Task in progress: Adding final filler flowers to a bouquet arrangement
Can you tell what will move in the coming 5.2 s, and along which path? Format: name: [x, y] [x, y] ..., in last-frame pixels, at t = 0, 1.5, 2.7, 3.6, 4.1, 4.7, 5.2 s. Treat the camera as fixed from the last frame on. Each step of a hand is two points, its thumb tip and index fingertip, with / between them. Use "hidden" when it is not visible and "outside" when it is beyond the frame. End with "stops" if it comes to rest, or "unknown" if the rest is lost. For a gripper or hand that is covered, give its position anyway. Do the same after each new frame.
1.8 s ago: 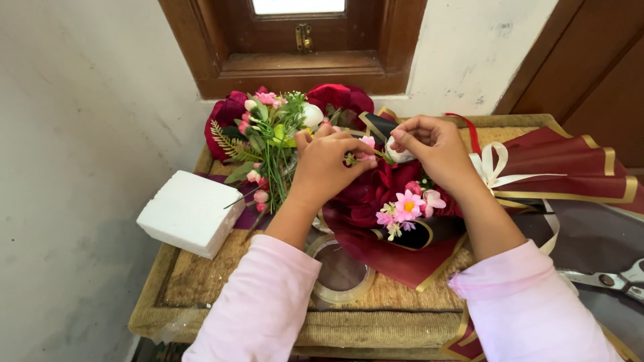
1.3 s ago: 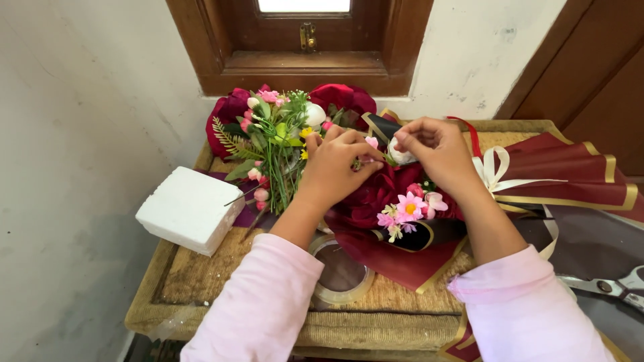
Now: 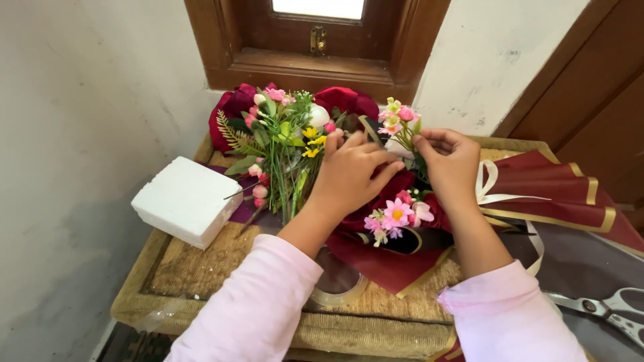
pink daisy sprig: [397, 121] [365, 123] [354, 148] [366, 158] [362, 158] stops
left hand: [400, 165]/[393, 163] [380, 155]/[369, 157] [393, 202]/[402, 194] [394, 221]/[407, 207] [396, 221]/[405, 207] stops
right hand: [413, 138]/[418, 131] [386, 167]/[384, 157] [399, 167]/[389, 160] [404, 180]/[396, 179] [406, 182]/[400, 180] [405, 182]/[400, 180] [403, 178]/[392, 148]

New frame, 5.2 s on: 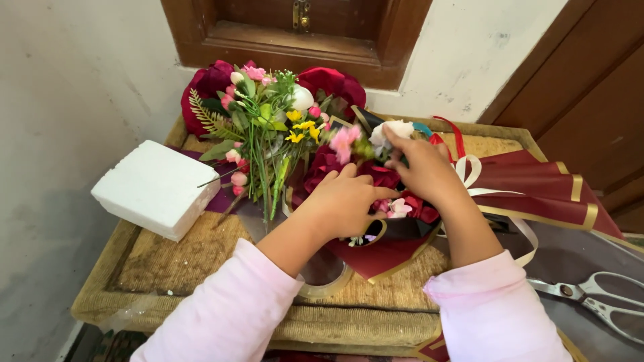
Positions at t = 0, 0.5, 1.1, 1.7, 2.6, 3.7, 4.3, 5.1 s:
pink daisy sprig: [346, 143] [353, 125] [355, 131] [360, 136] [367, 123] [360, 112] [361, 111] [365, 116]
left hand: [386, 214]/[394, 196] [385, 212]/[393, 196] [371, 215]/[383, 196] [347, 229]/[373, 201] [366, 206]/[385, 184] [361, 141]/[364, 127] [404, 215]/[395, 186] [401, 203]/[396, 202]
right hand: [391, 166]/[380, 133] [392, 162]/[387, 159] [398, 171]/[392, 169] [395, 175]/[400, 175] [407, 181]/[402, 178] [402, 177]/[393, 168] [408, 180]/[410, 176] [406, 183]/[413, 183]

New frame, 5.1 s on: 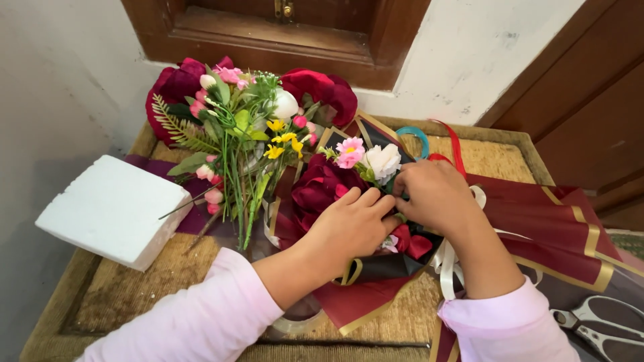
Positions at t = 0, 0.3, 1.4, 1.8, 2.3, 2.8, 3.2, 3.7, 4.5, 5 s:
white rose with leaves: [382, 161] [382, 161] [382, 161] [382, 161] [379, 158] [408, 145] [390, 167] [397, 148] stops
left hand: [392, 226]/[386, 224] [386, 223]/[384, 224] [402, 243]/[396, 203] [397, 248]/[394, 204] [390, 244]/[393, 203] [393, 242]/[391, 202] [389, 244]/[384, 207] [414, 205]/[397, 194] [398, 237]/[397, 221] [398, 234]/[393, 219]
right hand: [399, 201]/[406, 201] [398, 205]/[407, 205] [429, 177]/[429, 175] [416, 197]/[416, 197] [401, 198]/[405, 195] [407, 189]/[417, 190] [403, 201]/[404, 195] [419, 197]/[414, 199] [404, 199]/[420, 199] [407, 206]/[415, 202]

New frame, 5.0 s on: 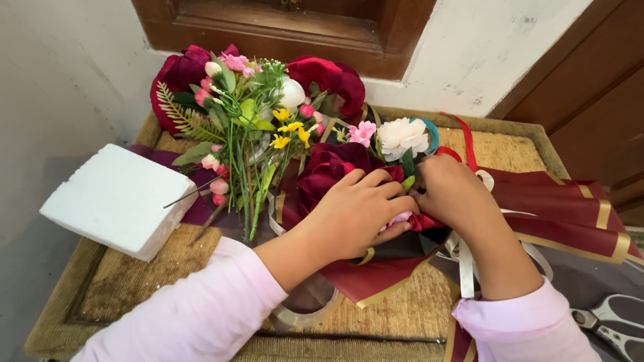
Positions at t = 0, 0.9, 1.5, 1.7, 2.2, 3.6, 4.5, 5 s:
white rose with leaves: [402, 139] [401, 141] [402, 135] [402, 137] [406, 121] [408, 131] [409, 125] [405, 129]
left hand: [406, 225]/[402, 210] [403, 225]/[400, 209] [408, 182]/[415, 169] [360, 138]/[370, 123] [343, 141]/[345, 132] [388, 196]/[388, 178] stops
right hand: [416, 198]/[424, 194] [416, 200]/[424, 196] [419, 196]/[424, 192] [419, 194]/[427, 190] [413, 159]/[408, 145] [419, 195]/[416, 194] [411, 196]/[417, 194] [417, 200]/[421, 193]

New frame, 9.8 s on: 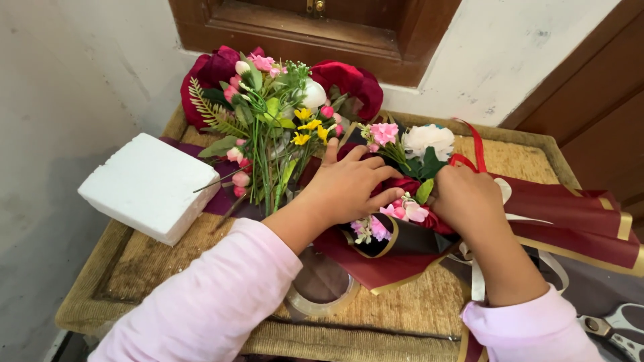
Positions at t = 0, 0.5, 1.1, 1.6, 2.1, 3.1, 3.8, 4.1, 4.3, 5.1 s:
bouquet in maroon gold-edged wrap: [441, 218] [440, 218] [441, 218] [442, 220] [440, 220] [445, 218] [452, 207] [452, 204] [452, 198] [421, 178]
left hand: [402, 190]/[396, 179] [401, 190]/[396, 179] [402, 191]/[396, 179] [401, 191]/[395, 179] [401, 191]/[395, 179] [400, 187]/[394, 170] [410, 246]/[446, 243] [422, 229]/[440, 229] [419, 212]/[434, 219] [411, 211]/[411, 212]
right hand: [435, 199]/[443, 202] [431, 204]/[437, 207] [429, 199]/[440, 205] [438, 192]/[440, 198] [440, 193]/[441, 199] [437, 201]/[442, 202] [438, 196]/[461, 171] [450, 192]/[447, 171] [455, 181]/[449, 171] [440, 153]/[447, 130]

